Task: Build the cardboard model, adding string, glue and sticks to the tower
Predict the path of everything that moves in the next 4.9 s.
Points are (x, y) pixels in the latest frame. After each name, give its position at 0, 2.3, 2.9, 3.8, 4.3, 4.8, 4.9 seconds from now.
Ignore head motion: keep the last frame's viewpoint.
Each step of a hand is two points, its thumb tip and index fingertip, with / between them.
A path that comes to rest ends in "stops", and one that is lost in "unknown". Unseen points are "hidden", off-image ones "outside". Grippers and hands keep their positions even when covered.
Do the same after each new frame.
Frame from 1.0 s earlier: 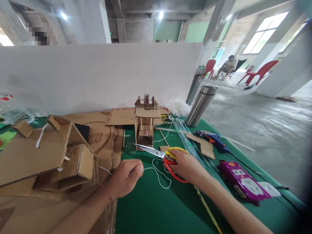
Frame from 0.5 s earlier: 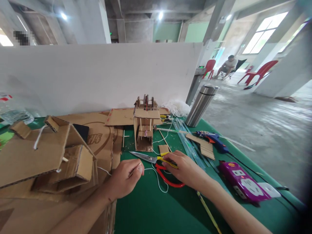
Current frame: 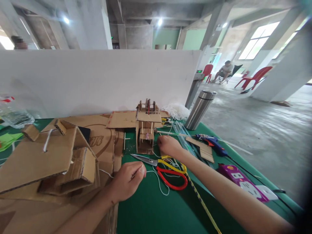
left hand: (143, 166)/(142, 180) (144, 167)/(147, 178) (146, 171)/(146, 178) (144, 162)/(144, 162) stops
right hand: (157, 144)/(158, 144) (180, 210)/(167, 200) (151, 170)/(148, 174) (157, 162)/(156, 163) (156, 161)/(155, 163) (155, 163)/(153, 164) (156, 164)/(152, 163)

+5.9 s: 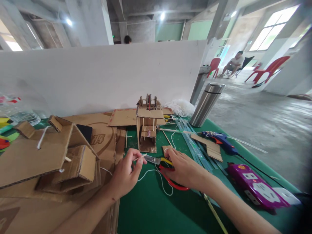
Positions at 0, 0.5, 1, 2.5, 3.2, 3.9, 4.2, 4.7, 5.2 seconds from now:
red and yellow scissors: (162, 164) (162, 164) (161, 156) (175, 152) (162, 152) (159, 152) (154, 157) stops
short wooden stick: (140, 157) (137, 154) (136, 152) hidden hidden hidden hidden hidden hidden
left hand: (141, 158)/(141, 159) (138, 156)/(141, 154) (134, 153)/(137, 159) (167, 187)/(171, 190) (168, 188)/(172, 195) (158, 174)/(162, 176) (159, 174)/(163, 175) (156, 174)/(162, 177) unknown
right hand: (164, 168)/(165, 161) (172, 169)/(168, 165) (170, 166)/(164, 155) (165, 153)/(168, 151) (161, 163)/(164, 153) (161, 160)/(161, 151) (158, 166)/(157, 158) (158, 164)/(157, 156) (157, 162)/(157, 155)

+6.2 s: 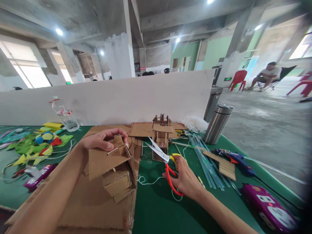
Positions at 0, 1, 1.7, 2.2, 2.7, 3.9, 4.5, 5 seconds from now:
red and yellow scissors: (169, 162) (182, 175) (170, 175) (180, 173) (225, 157) (187, 173) (205, 173) (210, 171)
cardboard house with pitched roof: hidden (121, 166) (128, 164) (126, 167) (127, 167) (128, 174) (135, 170) (123, 155)
white string: (157, 180) (157, 180) (157, 180) (157, 180) (188, 185) (177, 190) (184, 182) (184, 174)
right hand: (166, 172)/(171, 160) (174, 178)/(178, 170) (175, 184)/(173, 173) (189, 181)/(184, 172) (229, 163)/(233, 157) (197, 179)/(192, 171) (212, 178)/(208, 170) (211, 179)/(211, 169)

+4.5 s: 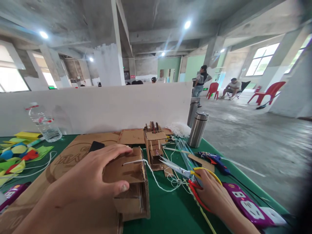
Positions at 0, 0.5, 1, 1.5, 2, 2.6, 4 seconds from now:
red and yellow scissors: (191, 177) (195, 174) (164, 189) (163, 188) (163, 192) (166, 191) (166, 191)
cardboard house with pitched roof: (124, 181) (111, 165) (95, 158) (93, 155) stops
cardboard tower with pulley wheels: (156, 146) (156, 146) (156, 146) (156, 146) (156, 146) (157, 133) (158, 134)
white string: (173, 189) (173, 180) (156, 180) stops
left hand: (125, 182)/(131, 151) (112, 160)/(115, 137) (101, 139)/(98, 131) (99, 144)/(91, 126) (149, 154)/(152, 141) (150, 144)/(153, 142) (150, 134)/(148, 123)
right hand: (197, 181)/(194, 173) (196, 182)/(196, 172) (174, 194)/(166, 183) (168, 194)/(166, 186) (171, 199)/(168, 195) (153, 132)/(151, 124) (159, 128)/(158, 125)

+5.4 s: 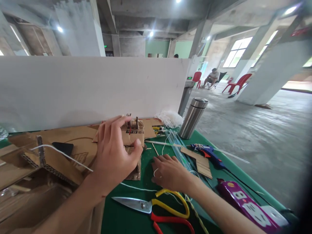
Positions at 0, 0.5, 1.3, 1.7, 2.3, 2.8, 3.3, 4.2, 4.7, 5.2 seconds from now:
cardboard tower with pulley wheels: (133, 143) (133, 143) (133, 143) (133, 143) (133, 143) (126, 151) (123, 147) (122, 147) (123, 150) (125, 153)
small cardboard rectangle: hidden hidden (158, 148) (169, 141) (162, 156) (158, 157) (149, 167) (151, 167) (151, 168) (159, 157)
left hand: (134, 140)/(134, 119) (163, 175)/(175, 160) (146, 197)/(152, 184) (145, 197)/(150, 206) (143, 192)/(151, 191) (133, 177)/(128, 165) (121, 161)/(120, 158) (121, 161)/(119, 157) (128, 166)/(127, 158) unknown
right hand: (155, 176)/(155, 170) (158, 174)/(155, 168) (164, 154)/(167, 152) (174, 148)/(177, 146) (168, 149)/(167, 145) (164, 158)/(161, 150) (155, 165)/(152, 163) (157, 167)/(156, 164) (157, 166)/(156, 164) (166, 157)/(164, 154)

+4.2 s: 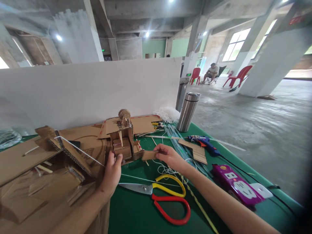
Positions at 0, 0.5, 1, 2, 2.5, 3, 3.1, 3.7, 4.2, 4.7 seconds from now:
cardboard tower with pulley wheels: (123, 139) (123, 140) (125, 142) (128, 146) (121, 139) (122, 140) (122, 140) (121, 141) (122, 142) (129, 148)
small cardboard rectangle: (149, 155) (149, 157) (156, 147) (151, 146) (153, 149) (154, 152) (154, 152) (156, 155) stops
L-shaped cardboard piece: (197, 151) (197, 151) (197, 151) (197, 151) (197, 151) (197, 151) (197, 151) (189, 145) (192, 147) (172, 149)
left hand: (123, 153)/(121, 150) (129, 156)/(128, 150) unknown
right hand: (155, 156)/(154, 154) (156, 156)/(155, 155) (163, 148)/(161, 145) (158, 148)/(157, 144) (158, 151)/(157, 144) (161, 153)/(155, 149) (161, 153)/(155, 148) (194, 161)/(194, 155) (202, 156)/(200, 158) (180, 141)/(177, 140)

